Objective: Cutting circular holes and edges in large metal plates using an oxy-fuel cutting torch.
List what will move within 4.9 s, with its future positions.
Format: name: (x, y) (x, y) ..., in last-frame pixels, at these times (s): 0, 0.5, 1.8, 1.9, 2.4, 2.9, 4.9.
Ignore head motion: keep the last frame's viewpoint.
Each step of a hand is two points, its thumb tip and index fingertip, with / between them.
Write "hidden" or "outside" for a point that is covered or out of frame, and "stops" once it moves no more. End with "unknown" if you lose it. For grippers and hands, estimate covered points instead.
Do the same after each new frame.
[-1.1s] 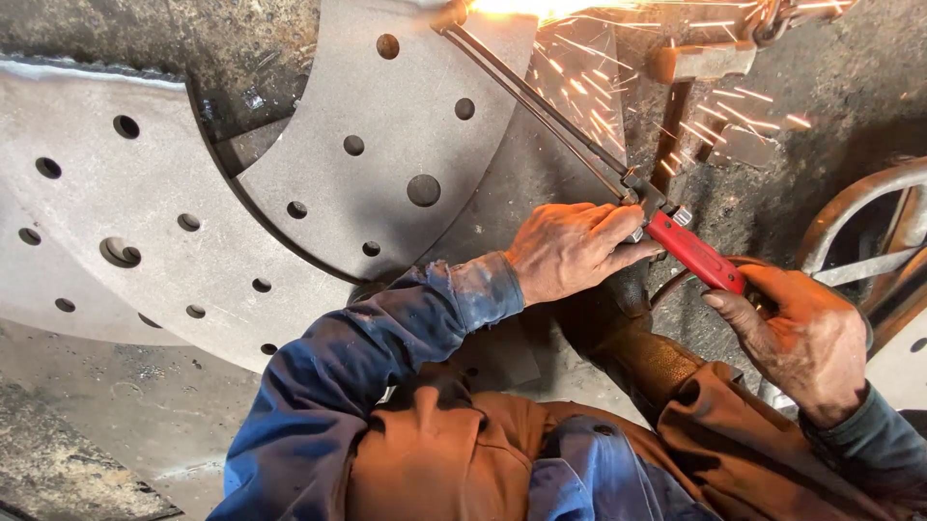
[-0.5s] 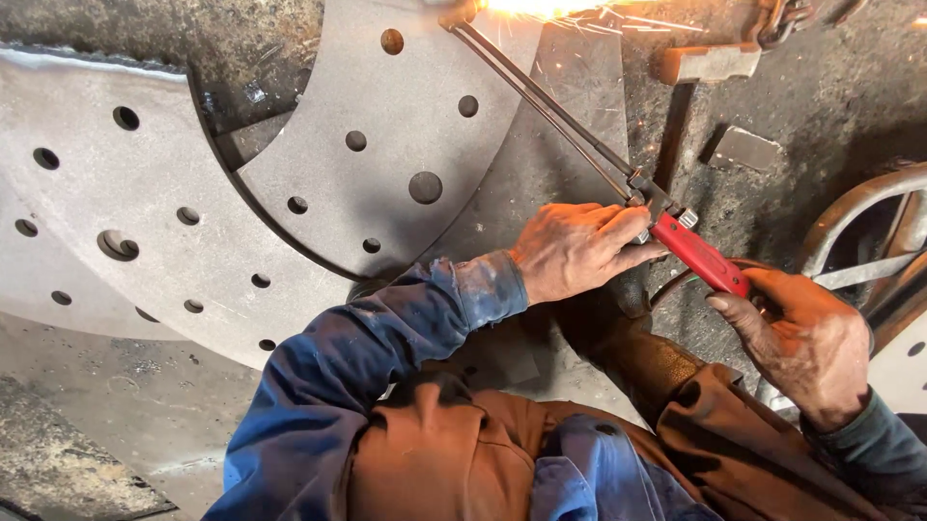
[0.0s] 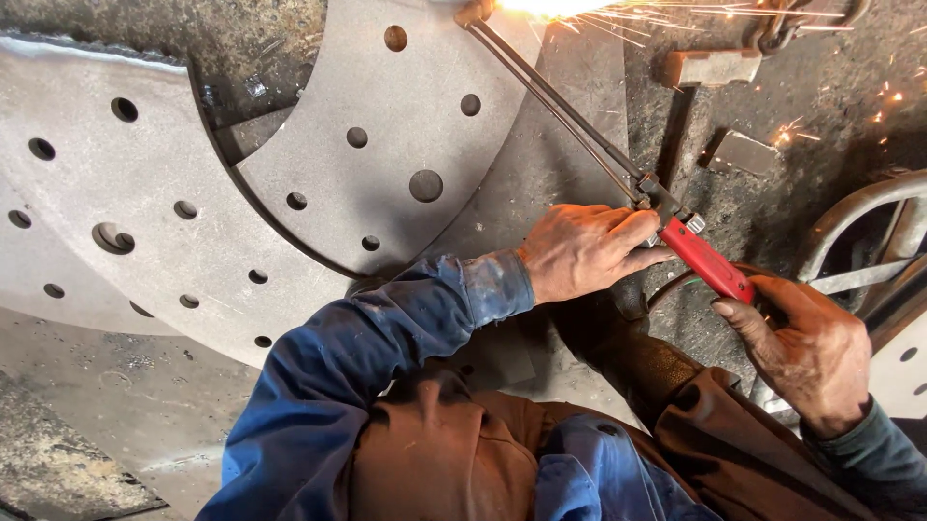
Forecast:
oxy-fuel cutting torch with red handle: (647, 190) (644, 189) (630, 188) (630, 187) (631, 187) (634, 187) (876, 190)
left hand: (664, 259)/(641, 230) (659, 256)/(633, 228) (645, 249)/(624, 215) (645, 249)/(623, 217) (648, 254)/(631, 219) (649, 250)/(626, 221) outside
right hand: (719, 307)/(744, 276) (716, 305)/(744, 275) (701, 296)/(727, 267) (701, 297)/(726, 267) (704, 300)/(727, 271) (707, 298)/(730, 268) (894, 342)/(863, 334)

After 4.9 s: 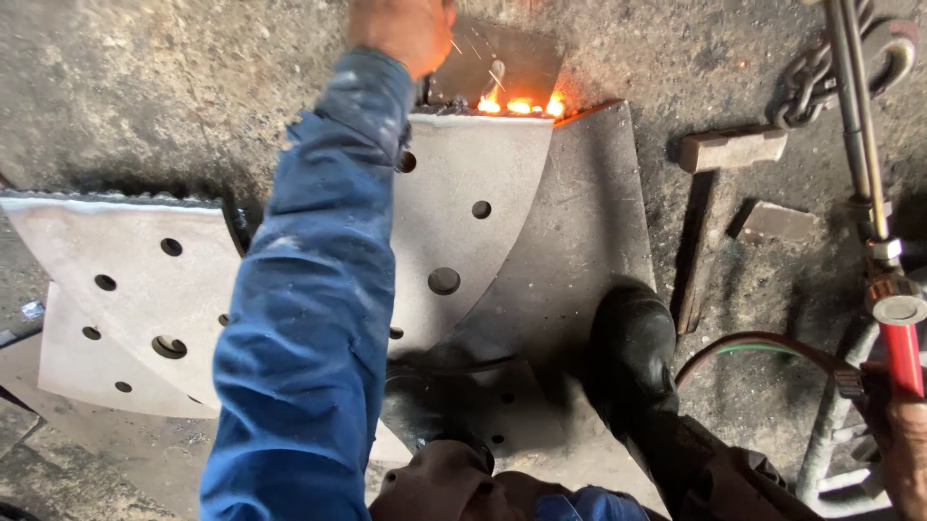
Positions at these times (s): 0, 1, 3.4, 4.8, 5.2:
oxy-fuel cutting torch with red handle: (881, 246) (869, 208) hidden hidden hidden
small dark rectangular steel plate: (500, 65) (498, 72) hidden hidden (114, 264)
right hand: (901, 408)/(872, 392) (900, 376)/(865, 364) unknown

